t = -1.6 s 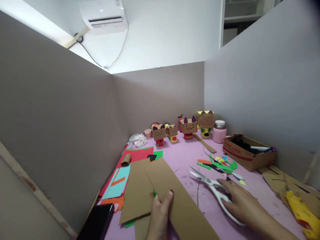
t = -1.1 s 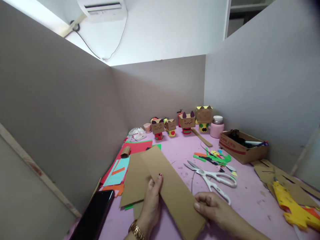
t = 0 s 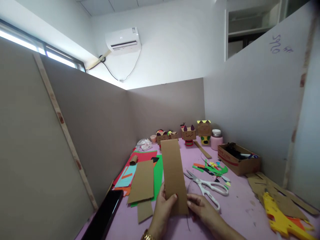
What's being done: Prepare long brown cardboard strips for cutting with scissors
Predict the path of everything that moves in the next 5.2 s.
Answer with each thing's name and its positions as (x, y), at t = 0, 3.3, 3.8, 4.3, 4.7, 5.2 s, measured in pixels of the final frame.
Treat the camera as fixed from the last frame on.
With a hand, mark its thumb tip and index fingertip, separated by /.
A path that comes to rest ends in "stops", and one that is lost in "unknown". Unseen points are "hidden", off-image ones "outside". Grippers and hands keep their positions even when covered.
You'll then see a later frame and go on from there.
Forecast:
long brown cardboard strip with white printed back: (174, 175) (198, 206) (181, 204) (190, 188) (192, 175) (178, 186)
left hand: (177, 193)/(169, 177) (178, 189)/(179, 194) (168, 186)/(171, 188) (175, 190)/(182, 191) (170, 186)/(167, 181) (145, 182)/(145, 177)
right hand: (184, 201)/(178, 200) (183, 209)/(178, 203) (186, 196)/(183, 199) (199, 179)/(196, 178) (202, 176)/(203, 176) (203, 176)/(202, 168)

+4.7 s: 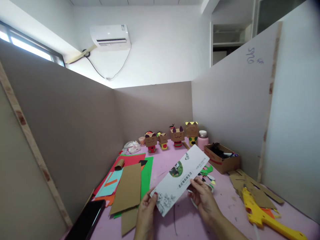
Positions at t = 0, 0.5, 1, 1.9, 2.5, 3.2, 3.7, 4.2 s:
long brown cardboard strip with white printed back: (180, 179) (166, 191) (165, 180) (153, 187) (155, 186) (159, 195) (154, 199) (150, 196)
left hand: (158, 192)/(155, 186) (131, 190)/(131, 184) (127, 190)/(122, 185) (148, 193)/(145, 189) (150, 192)/(151, 190) (149, 193)/(164, 198) (143, 197)/(167, 198) (154, 195)/(152, 192)
right hand: (190, 179)/(191, 178) (190, 179)/(189, 171) (191, 182)/(193, 174) (184, 193)/(182, 185) (176, 200)/(175, 205) outside outside (181, 196)/(179, 194)

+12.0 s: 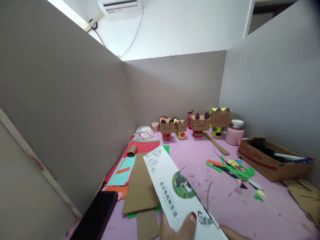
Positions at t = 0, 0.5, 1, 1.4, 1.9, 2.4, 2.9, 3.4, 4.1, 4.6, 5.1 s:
long brown cardboard strip with white printed back: hidden hidden (172, 191) (164, 188) (186, 219) (187, 206) (194, 203) (195, 203) (177, 195) (176, 199) (187, 197)
long thin cardboard sliver: (208, 201) (208, 201) (208, 201) (208, 201) (208, 201) (208, 201) (208, 201) (208, 201) (208, 201) (203, 227) (239, 197)

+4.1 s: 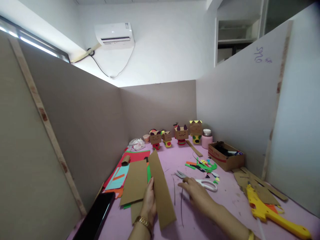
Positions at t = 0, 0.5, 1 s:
long thin cardboard sliver: (182, 205) (175, 200) (197, 178)
left hand: (156, 178)/(160, 176) (155, 179)/(158, 179) (163, 179)/(162, 177)
right hand: (187, 193)/(177, 189) (182, 199)/(177, 202) (194, 175)/(190, 176)

